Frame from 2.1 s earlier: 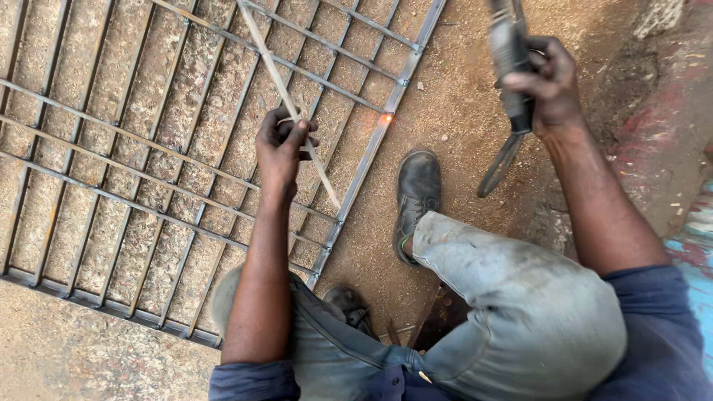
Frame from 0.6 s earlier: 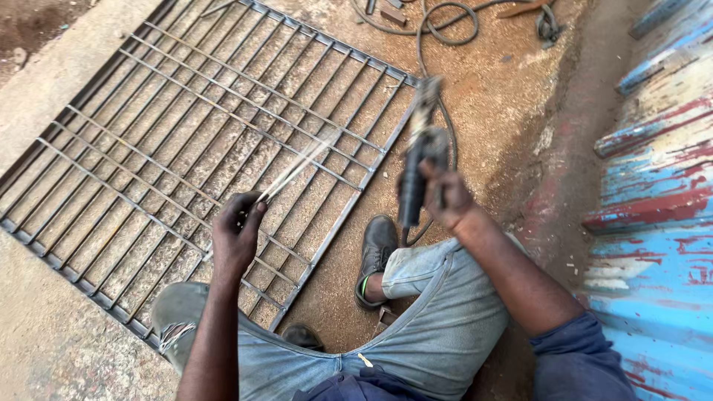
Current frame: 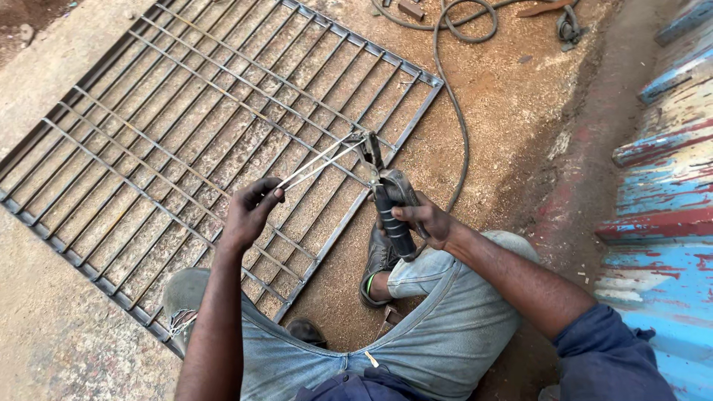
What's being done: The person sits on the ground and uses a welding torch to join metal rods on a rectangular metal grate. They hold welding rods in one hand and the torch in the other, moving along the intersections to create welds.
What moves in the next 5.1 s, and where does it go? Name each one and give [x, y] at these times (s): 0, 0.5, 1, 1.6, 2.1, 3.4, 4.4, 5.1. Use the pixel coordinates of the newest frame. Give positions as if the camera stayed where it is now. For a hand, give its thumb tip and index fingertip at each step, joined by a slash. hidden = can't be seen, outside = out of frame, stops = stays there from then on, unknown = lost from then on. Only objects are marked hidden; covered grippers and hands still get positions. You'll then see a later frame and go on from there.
welding electrode holder (torch): [388, 195] [385, 189] [384, 188] [372, 187] [399, 147] [284, 166] [270, 206] [357, 293]
bunch of welding rods: [278, 187] [264, 177] [249, 184] [226, 197] [124, 218] [198, 289] outside [176, 370]
welding electrode rod: [321, 168] [303, 151] [301, 164] [283, 180] hidden hidden hidden [283, 344]
left hand: [281, 194]/[283, 187] [258, 187]/[259, 178] [249, 192]/[246, 183] [232, 204]/[230, 194] [129, 231]/[125, 226] [194, 285]/[199, 275] outside [194, 380]/[182, 384]
right hand: [394, 216]/[381, 207] [384, 214]/[381, 211] [385, 210]/[385, 206] [368, 224]/[374, 177] [385, 172]/[397, 144] [308, 139]/[278, 164] [287, 225]/[269, 204] [385, 300]/[348, 272]

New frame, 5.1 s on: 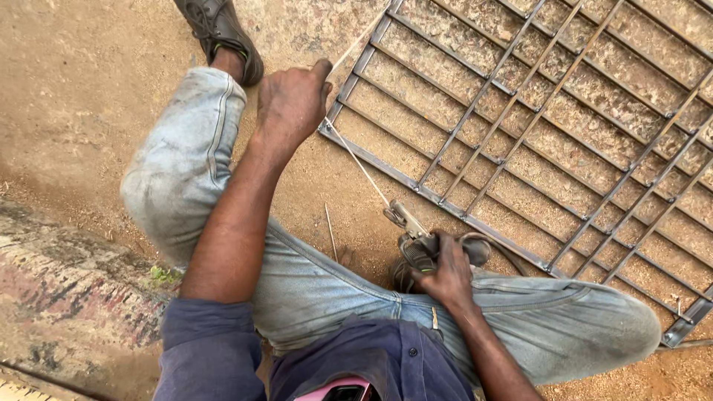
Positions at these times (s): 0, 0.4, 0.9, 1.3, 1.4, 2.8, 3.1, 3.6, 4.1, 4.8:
welding electrode holder (torch): [417, 242] [409, 232] [408, 233] [414, 229] [422, 225] [461, 201] [460, 209] [451, 210] [447, 209] [409, 240]
bunch of welding rods: [338, 62] [328, 74] [307, 80] [299, 84] [294, 100] [319, 129] [321, 138] [334, 128] [340, 122] [319, 191]
welding electrode rod: [356, 162] [355, 161] [354, 161] [374, 167] [389, 162] [481, 92] [469, 91] [445, 88] [442, 93] [355, 157]
welding electrode rod: [331, 232] [331, 232] [331, 232] [331, 232] [331, 232] [331, 232] [331, 232] [331, 232] [331, 232] [320, 165]
left hand: [330, 88]/[321, 71] [323, 83]/[314, 80] [315, 79]/[305, 67] [303, 87]/[297, 81] [298, 96]/[296, 93] [315, 157]/[304, 163] [327, 155]/[318, 158] [337, 132]/[325, 141] [350, 126]/[355, 135] [323, 192]/[320, 192]
right hand: [413, 273]/[439, 232] [405, 266]/[430, 222] [404, 266]/[429, 222] [406, 260]/[434, 221] [409, 255]/[438, 220] [429, 214]/[465, 200] [432, 222]/[464, 208] [422, 225]/[460, 207] [419, 227]/[454, 209] [400, 269]/[428, 231]

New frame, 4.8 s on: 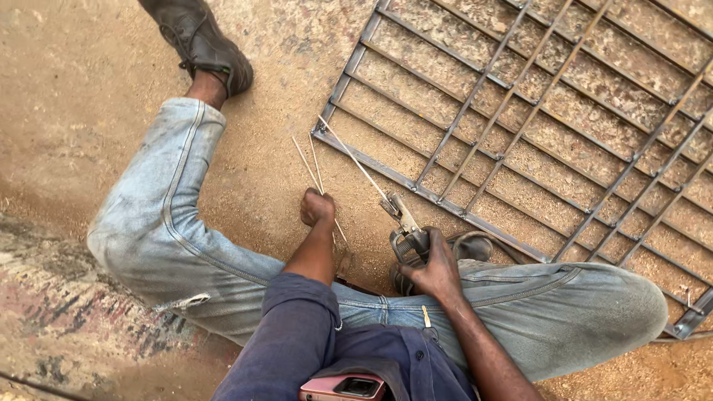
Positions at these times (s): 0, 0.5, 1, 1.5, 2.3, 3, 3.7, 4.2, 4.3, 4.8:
welding electrode holder (torch): [410, 238] [400, 237] [422, 212] [406, 219] [384, 248] [380, 234] [426, 224] [392, 226] stops
bunch of welding rods: [319, 192] [293, 130] [265, 119] [292, 89] [284, 102] [285, 104] stops
left hand: [323, 193]/[320, 193] [290, 129]/[282, 118] [273, 121]/[275, 115] [296, 95]/[295, 85] [290, 102]/[291, 93] [291, 104]/[291, 98] [292, 106]/[293, 101] [289, 107]/[291, 102] stops
right hand: [402, 268]/[429, 229] [394, 267]/[421, 228] [412, 242]/[427, 213] [406, 245]/[428, 198] [369, 274]/[395, 230] [366, 266]/[391, 220] [409, 232]/[429, 204] [370, 259]/[401, 215] stops

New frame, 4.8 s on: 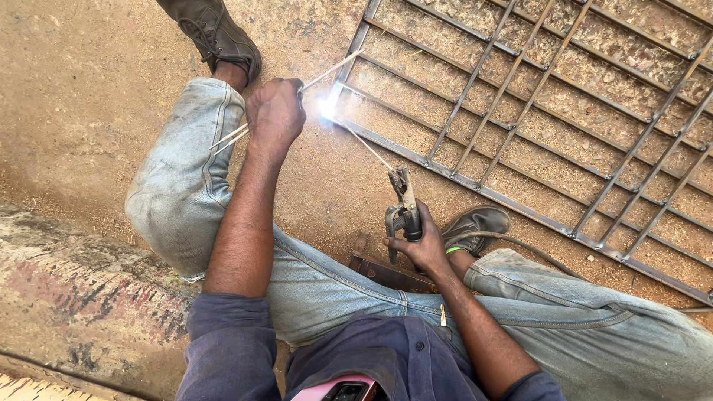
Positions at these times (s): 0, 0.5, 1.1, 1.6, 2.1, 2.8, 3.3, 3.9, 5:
welding electrode holder (torch): [405, 208] [404, 208] [408, 210] [415, 212] [421, 209] [427, 209] [406, 198] [433, 198] [427, 201]
welding electrode rod: [364, 143] [364, 142] [366, 140] [371, 137] [378, 137] [378, 137] [357, 139] [381, 122] [377, 131]
right hand: [385, 244]/[410, 198] [384, 242]/[412, 197] [389, 238]/[418, 195] [398, 230]/[420, 195] [407, 217]/[427, 191] [419, 207]/[433, 188] [392, 228]/[417, 184] [424, 203]/[450, 175] [416, 203]/[437, 175]

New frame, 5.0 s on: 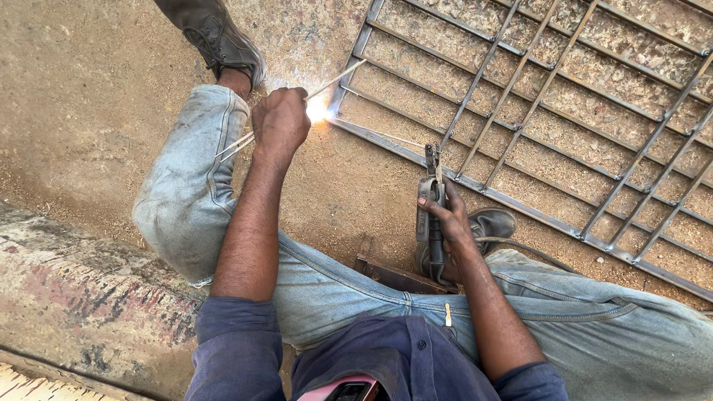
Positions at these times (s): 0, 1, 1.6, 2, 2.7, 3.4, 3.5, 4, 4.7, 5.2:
welding electrode holder (torch): [432, 203] [431, 200] [430, 200] [429, 200] [475, 165] [459, 166] [458, 167] [460, 167] [525, 108] [538, 99]
bunch of welding rods: [294, 107] [294, 106] [294, 106] [294, 106] [293, 103] [286, 119] [286, 120] [287, 121] [297, 85] [302, 67]
welding electrode rod: [381, 133] [381, 130] [380, 130] [380, 130] [408, 92] [382, 121] [383, 123] [384, 124] [496, 7] [538, 8]
left hand: [298, 105]/[303, 100] [298, 107]/[302, 103] [298, 107]/[302, 103] [298, 107]/[302, 102] [296, 102]/[298, 97] [291, 119]/[292, 113] [291, 120]/[292, 113] [292, 118]/[292, 116] [301, 84]/[300, 73] [301, 76]/[302, 66]
right hand: [421, 204]/[443, 176] [420, 201]/[443, 172] [419, 199]/[444, 171] [419, 199]/[443, 171] [458, 179]/[482, 159] [453, 168]/[464, 149] [452, 169]/[462, 151] [456, 167]/[470, 152] [521, 101]/[555, 80] [545, 76]/[588, 77]

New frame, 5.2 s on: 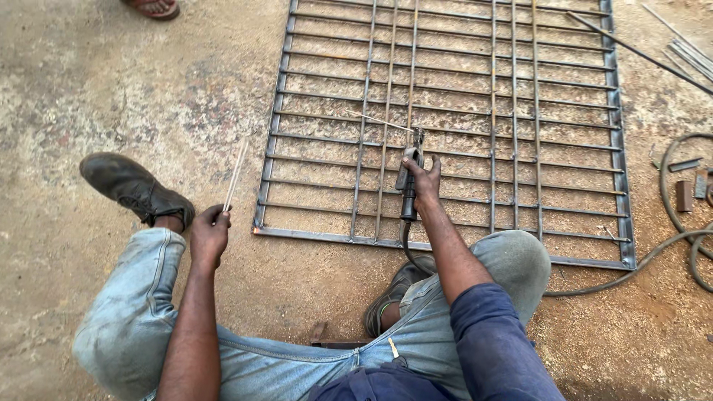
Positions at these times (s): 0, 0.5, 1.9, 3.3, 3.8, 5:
welding electrode holder (torch): [411, 173] [423, 176] [422, 175] [423, 178] [420, 175] [438, 168]
bunch of welding rods: [227, 204] [227, 202] [229, 205] [314, 191] [47, 214] [241, 180]
welding electrode rod: [381, 121] [402, 121] [402, 120] [400, 120] [391, 117] [406, 106]
left hand: [228, 211]/[228, 203] [227, 209]/[227, 203] [230, 210]/[230, 204] [310, 193]/[308, 182] [43, 200]/[46, 187] [234, 189]/[240, 179]
right hand: [405, 156]/[436, 150] [423, 156]/[453, 158] [422, 154]/[454, 156] [422, 146]/[445, 149] [423, 149]/[434, 153] [442, 161]/[434, 166]

